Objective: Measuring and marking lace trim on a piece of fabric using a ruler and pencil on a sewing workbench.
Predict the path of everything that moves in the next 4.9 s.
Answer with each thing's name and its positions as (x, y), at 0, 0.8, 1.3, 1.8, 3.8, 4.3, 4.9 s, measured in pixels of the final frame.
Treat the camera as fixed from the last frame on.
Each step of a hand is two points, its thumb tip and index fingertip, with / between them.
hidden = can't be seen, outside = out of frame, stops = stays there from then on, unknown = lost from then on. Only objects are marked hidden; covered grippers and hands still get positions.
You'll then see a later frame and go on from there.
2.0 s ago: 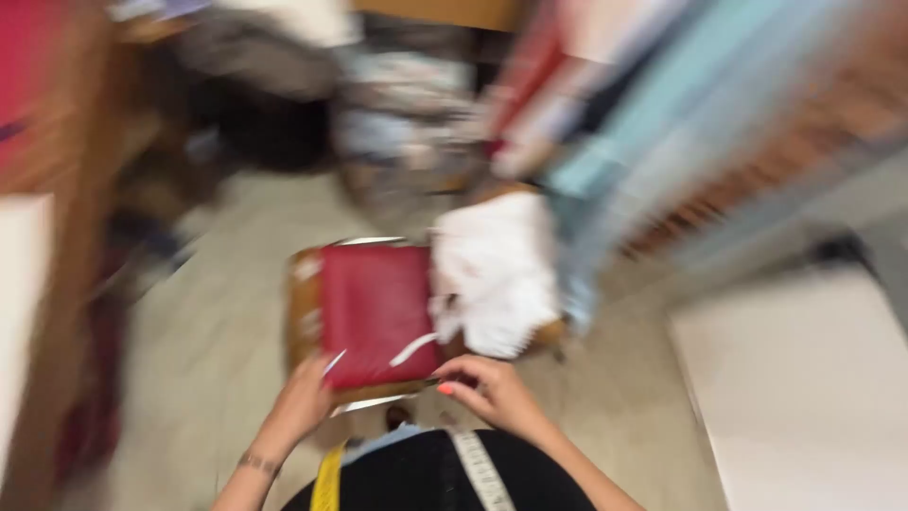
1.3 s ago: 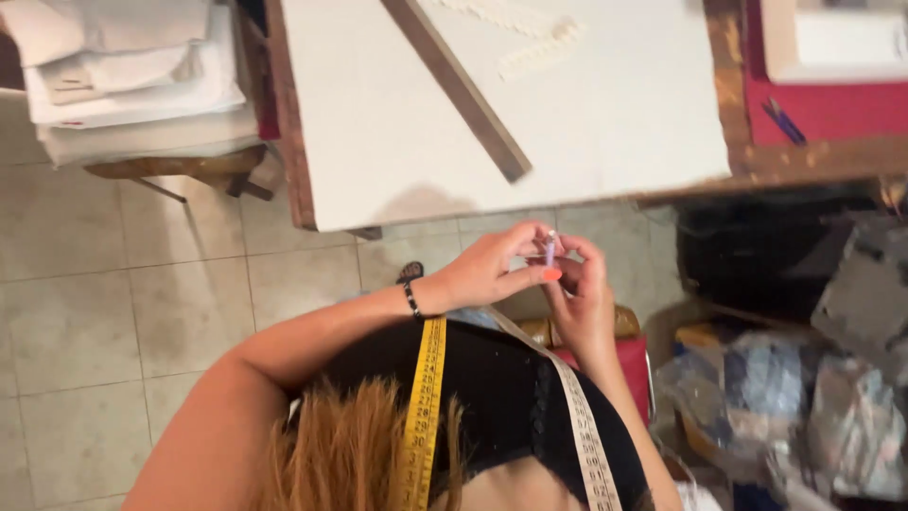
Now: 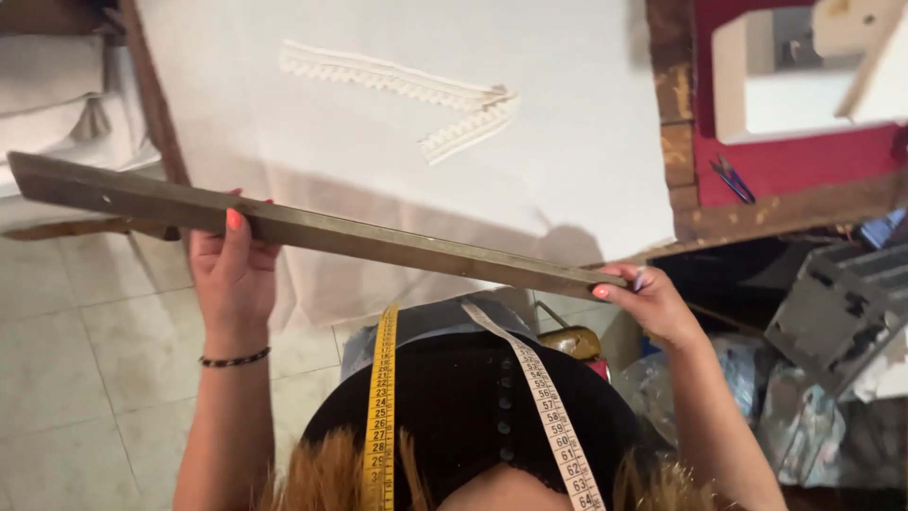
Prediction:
long metal ruler: (319, 231) (532, 205) (647, 143) (649, 139) (605, 168) (619, 178) (638, 144)
lilac marking pencil: (640, 280) (712, 305) (696, 342) (668, 339) (645, 324) (656, 319) (652, 318)
left hand: (231, 216)/(233, 196) (429, 174)/(430, 163) (606, 65)/(576, 43) (587, 60)/(571, 3) unknown
right hand: (589, 290)/(591, 278) (675, 306)/(679, 295) (668, 343)/(661, 334) (642, 328)/(629, 323) (620, 316)/(614, 308) (632, 309)/(628, 299) (629, 311)/(620, 303)

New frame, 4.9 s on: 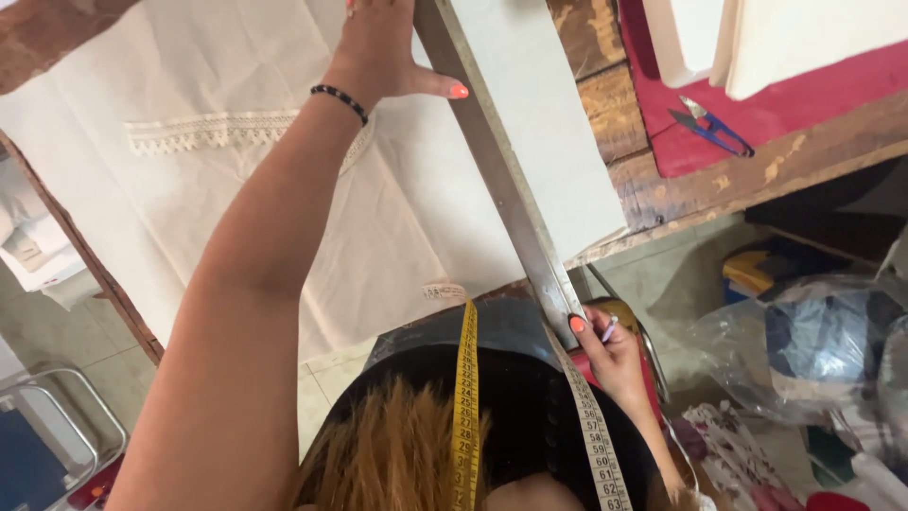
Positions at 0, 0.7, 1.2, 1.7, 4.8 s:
long metal ruler: (490, 146) (483, 129) (486, 129) (487, 128) (493, 160)

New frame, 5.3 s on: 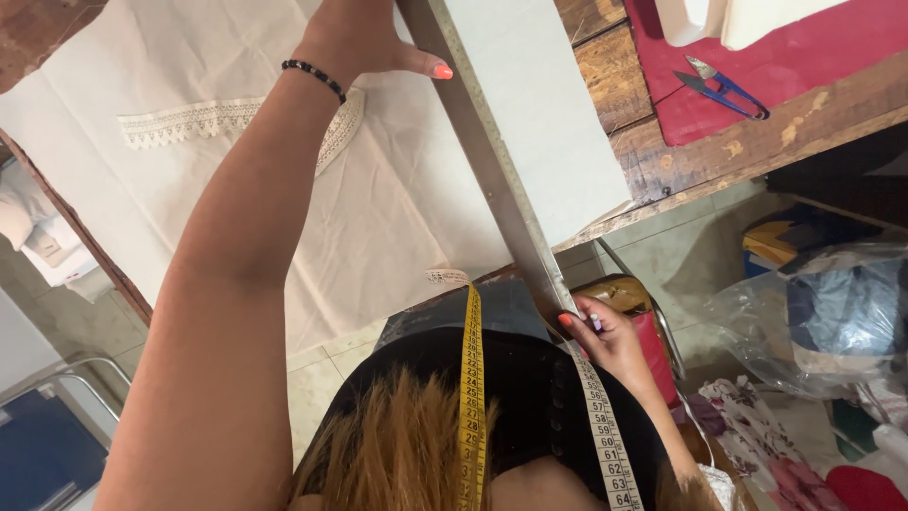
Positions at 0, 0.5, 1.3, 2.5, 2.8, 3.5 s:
long metal ruler: (482, 139) (488, 135) (475, 97) (491, 135) (486, 120) (477, 101)
lilac marking pencil: (596, 322) (608, 320) (609, 314) (611, 316) (649, 310) outside
right hand: (564, 321)/(562, 311) (578, 319)/(578, 299) (579, 310)/(578, 301) (582, 315)/(583, 298) (634, 297)/(621, 283) outside

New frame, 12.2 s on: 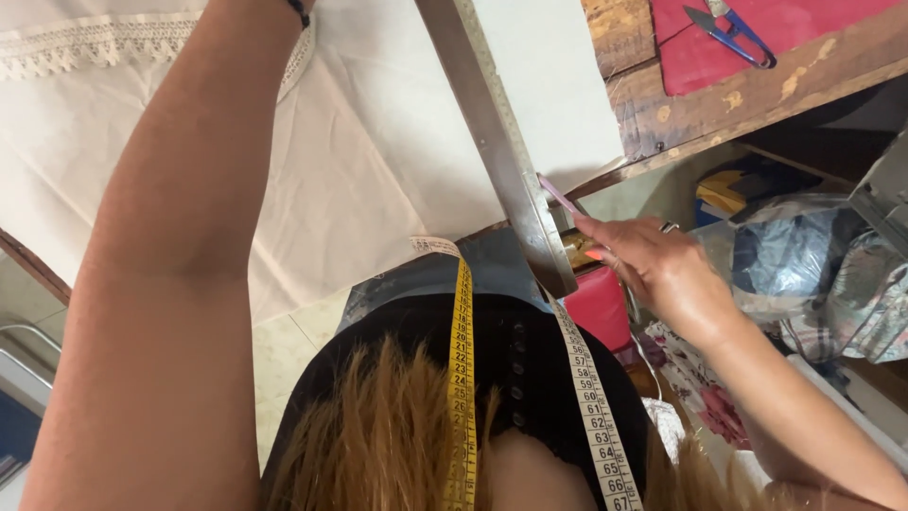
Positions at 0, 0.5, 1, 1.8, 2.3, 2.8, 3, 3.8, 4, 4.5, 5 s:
long metal ruler: hidden hidden (432, 87) (249, 234) stops
lilac marking pencil: (565, 200) (618, 267) (591, 291) hidden hidden (753, 144) (630, 147) (622, 91) (622, 92) (733, 156) (661, 61)
yellow and white measuring tape: (461, 362) (461, 362) (461, 362) (353, 420) (595, 349) (702, 357) (719, 381) (668, 333) (669, 331) (706, 316) (682, 341)
right hand: (600, 255)/(579, 228) (598, 271)/(594, 255) (558, 294)/(550, 271) (344, 353)/(284, 374) (586, 211)/(575, 185) (710, 155)/(664, 158) (595, 166)/(573, 143) (589, 120)/(592, 110) (589, 120)/(591, 112) (632, 123)/(640, 137) (631, 96)/(643, 92)

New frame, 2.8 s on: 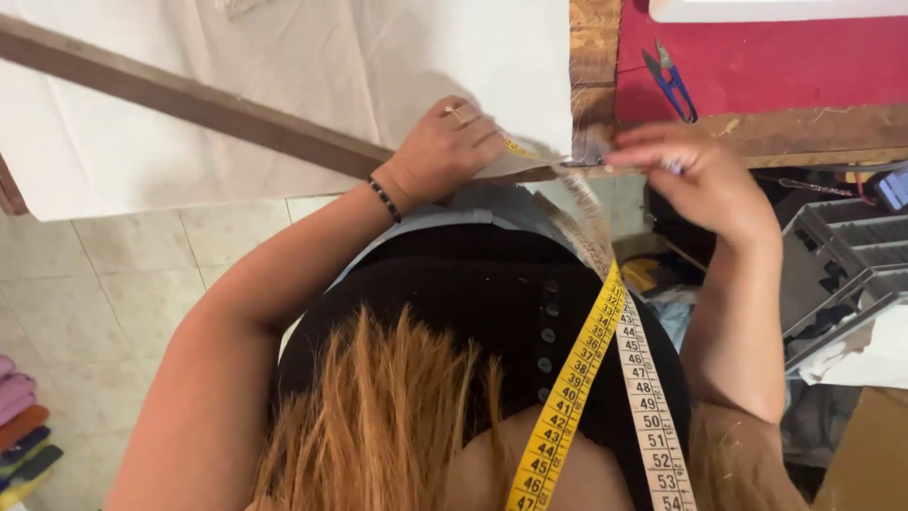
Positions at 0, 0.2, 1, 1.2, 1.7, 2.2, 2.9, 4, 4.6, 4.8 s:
long metal ruler: (213, 108) (213, 108) (213, 108) (213, 108) (213, 108) (213, 108) (213, 108) (220, 108) (398, 11) (453, 47)
lilac marking pencil: (670, 166) (580, 145) (585, 116) (584, 118) (654, 184) (619, 101) (624, 104) (466, 191) (514, 272) hidden
yellow and white measuring tape: (593, 341) (602, 349) (572, 312) (574, 311) (606, 293) (582, 318) (582, 315) (462, 341) stops
left hand: (483, 129)/(484, 149) (530, 149)/(510, 157) (489, 177)/(496, 148) (495, 182)/(503, 145) (493, 180)/(502, 147) (491, 187)/(505, 140) (486, 186)/(509, 142) (393, 198)/(401, 186) outside (417, 43)/outside
right hand: (637, 172)/(603, 159) (549, 152)/(536, 129) (552, 132)/(557, 126) (552, 132)/(556, 127) (586, 135)/(589, 152) (590, 123)/(600, 123) (595, 125)/(605, 124) (429, 201)/(434, 196) (479, 265)/(476, 271) (474, 262)/(466, 261)

